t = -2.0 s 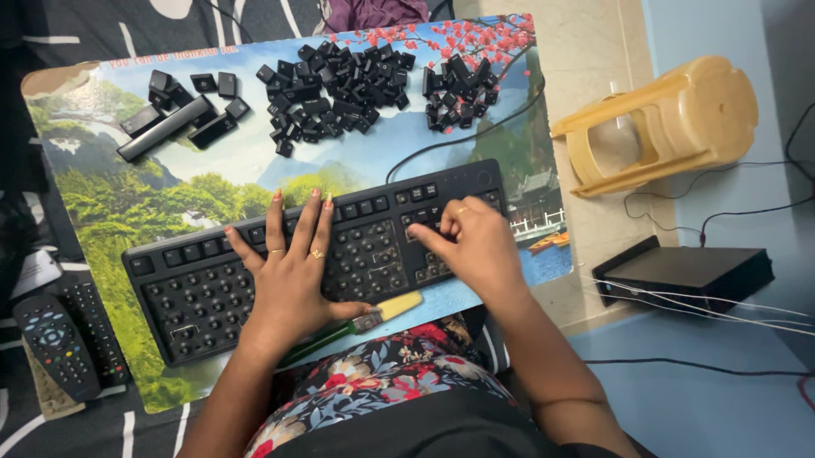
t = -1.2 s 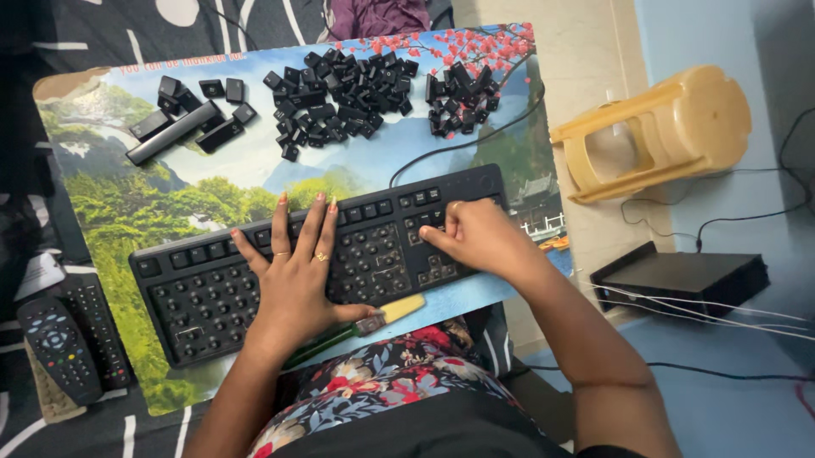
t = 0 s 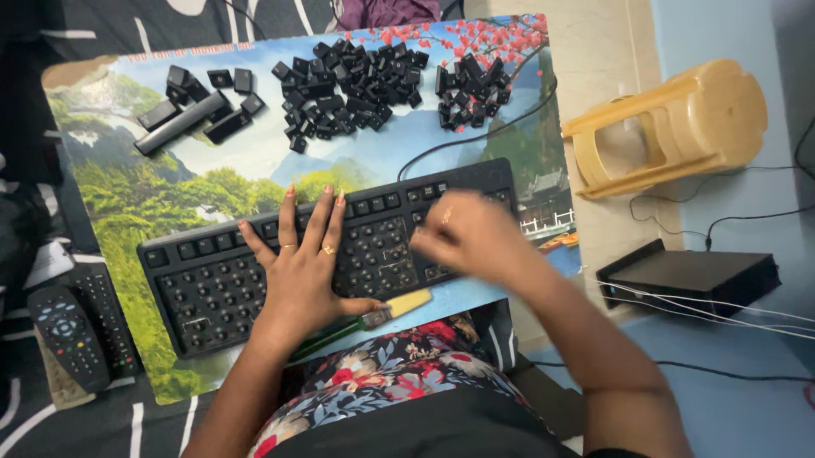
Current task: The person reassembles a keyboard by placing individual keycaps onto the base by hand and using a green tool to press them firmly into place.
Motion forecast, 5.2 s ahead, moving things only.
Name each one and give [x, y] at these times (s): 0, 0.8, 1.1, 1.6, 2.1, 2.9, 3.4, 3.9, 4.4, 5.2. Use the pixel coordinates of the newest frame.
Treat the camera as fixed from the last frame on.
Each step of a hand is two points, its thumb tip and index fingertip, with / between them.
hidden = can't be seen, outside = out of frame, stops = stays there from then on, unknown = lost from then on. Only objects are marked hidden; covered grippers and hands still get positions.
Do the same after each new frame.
green-handled brush: [364, 323] [376, 322] [397, 298] [363, 274] [377, 264] [378, 270] [385, 272] stops
left hand: [380, 315]/[335, 198] [338, 291]/[311, 203] [293, 243]/[303, 213] [370, 274]/[369, 221] [395, 251]/[404, 235] [393, 264]/[404, 235] [394, 271]/[403, 242] [396, 275]/[405, 242] stops
right hand: [418, 242]/[439, 237] [400, 335]/[381, 319] [428, 307]/[421, 301] [511, 229]/[509, 226] [516, 204]/[516, 201] [500, 200]/[504, 199] [441, 238]/[425, 219] [434, 231]/[426, 216] stops

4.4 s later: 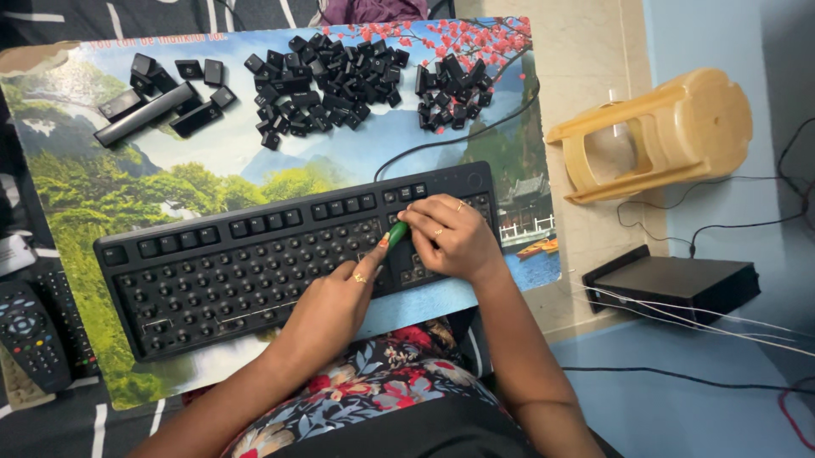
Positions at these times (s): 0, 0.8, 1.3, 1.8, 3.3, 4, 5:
green-handled brush: [364, 272] [363, 272] [345, 280] [298, 276] [332, 237] [352, 246] [262, 232]
left hand: [370, 283]/[381, 242] [371, 281]/[380, 243] [358, 274]/[377, 242] [303, 277]/[323, 240] [369, 235]/[374, 234] [362, 260]/[393, 248] [270, 228]/[292, 194]
right hand: [415, 224]/[405, 215] [417, 230]/[404, 215] [423, 230]/[402, 215] [402, 227]/[409, 207] [446, 180]/[451, 172] [419, 225]/[416, 208] [399, 197]/[416, 224]

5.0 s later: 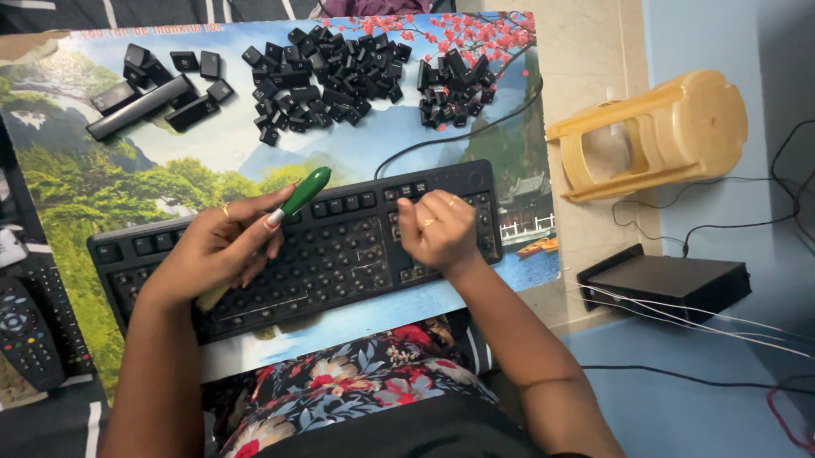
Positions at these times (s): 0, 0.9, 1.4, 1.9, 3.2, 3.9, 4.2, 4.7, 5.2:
green-handled brush: [264, 229] [331, 264] [348, 253] [376, 263] [271, 264] [274, 261] [324, 267] [283, 260] [284, 261]
black Page Up keycap: [421, 209] [421, 209] [421, 209] hidden [429, 210] [462, 132] hidden hidden hidden
left hand: [272, 225]/[294, 191] [350, 266]/[372, 230] [398, 228]/[382, 247] [388, 262]/[397, 228] [278, 271]/[277, 220] [278, 271]/[278, 219] [330, 275]/[341, 224] [287, 265]/[289, 215] [289, 269]/[293, 218]
right hand: [402, 194]/[419, 221] [474, 175]/[485, 178] [472, 191]/[482, 193] [443, 206]/[448, 200] [413, 219]/[425, 203] [458, 137]/[461, 130] [469, 127]/[469, 116] [415, 217]/[424, 220] [411, 196]/[429, 218]

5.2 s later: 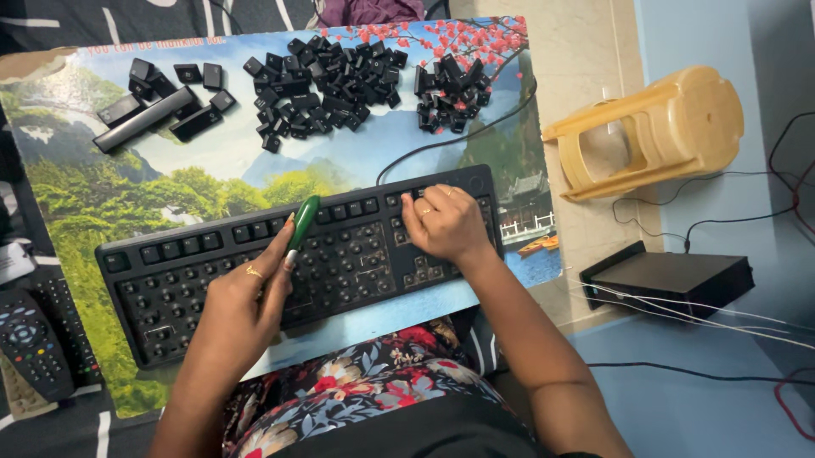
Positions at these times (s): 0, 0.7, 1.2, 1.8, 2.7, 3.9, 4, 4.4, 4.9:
green-handled brush: [283, 265] [280, 257] [272, 261] [273, 258] [320, 224] [348, 219] [337, 218] [345, 233] [326, 235]
black Page Down keycap: [420, 214] [419, 211] [483, 94] hidden hidden hidden hidden hidden hidden
left hand: [288, 272]/[291, 222] [285, 262]/[283, 212] [278, 265]/[274, 215] [282, 263]/[279, 212] [369, 209]/[373, 206] [382, 222]/[378, 220] [368, 224]/[365, 222] [374, 235]/[392, 213] [336, 234]/[368, 192]
right hand: [406, 197]/[425, 219] [406, 199]/[423, 220] [483, 78]/[494, 116] [478, 114]/[488, 138] [439, 175]/[446, 174] stops

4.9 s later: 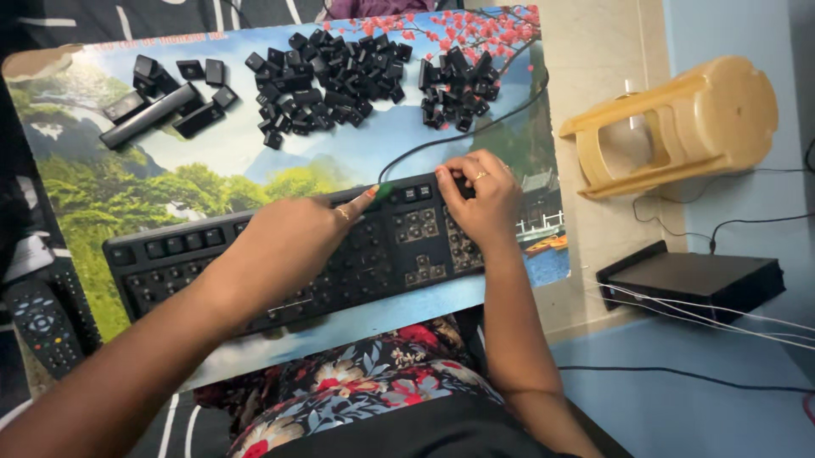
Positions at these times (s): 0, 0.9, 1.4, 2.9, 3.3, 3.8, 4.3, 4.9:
green-handled brush: [325, 226] [319, 213] [356, 230] [270, 242] [275, 244] [302, 248] [310, 254] [295, 254]
black Print Screen keycap: [395, 193] [395, 193] [395, 193] [384, 193] [440, 118] hidden hidden hidden
left hand: [335, 225]/[369, 183] [376, 215]/[349, 226] [367, 232]/[410, 209] [283, 258]/[299, 203] [284, 256]/[297, 204] [308, 263]/[326, 212] [312, 269]/[334, 215] [303, 266]/[322, 212]
right hand: [439, 168]/[448, 169] [440, 167]/[447, 166] [442, 163]/[448, 164] [373, 207]/[407, 200] [439, 114]/[453, 135] [463, 165]/[448, 167] [417, 213]/[414, 193] [385, 207]/[416, 198]

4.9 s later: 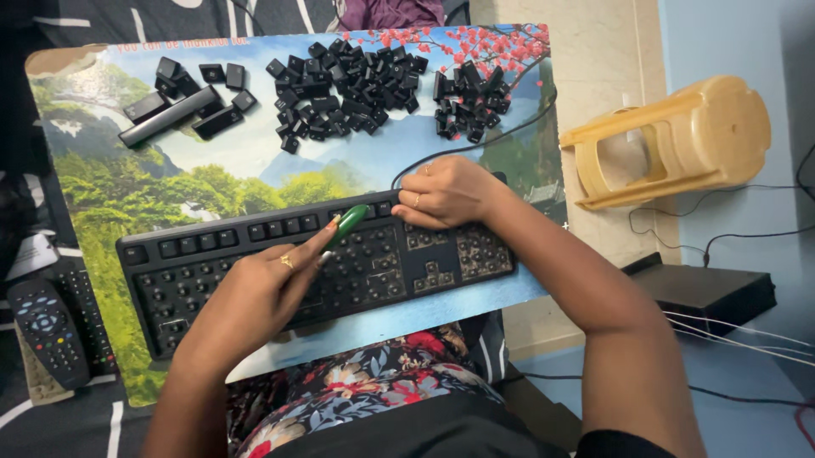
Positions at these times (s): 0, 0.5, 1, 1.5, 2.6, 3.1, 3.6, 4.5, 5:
green-handled brush: [312, 257] [302, 253] [284, 252] [278, 252] [273, 246] [272, 248] [265, 247] stops
black Pause keycap: [423, 195] [420, 192] [480, 78] hidden hidden hidden hidden hidden hidden
left hand: [319, 268]/[339, 217] [308, 267]/[323, 215] [292, 263]/[303, 214] [286, 268]/[297, 216] [283, 264]/[290, 212] [279, 269]/[288, 212] [270, 266]/[280, 212] stops
right hand: [396, 214]/[426, 206] [399, 206]/[426, 195] [480, 66]/[494, 95] outside/[510, 18] [477, 107]/[476, 95] [472, 46]/[473, 32] [482, 92]/[480, 85] [469, 128]/[464, 112] [479, 117]/[479, 103]

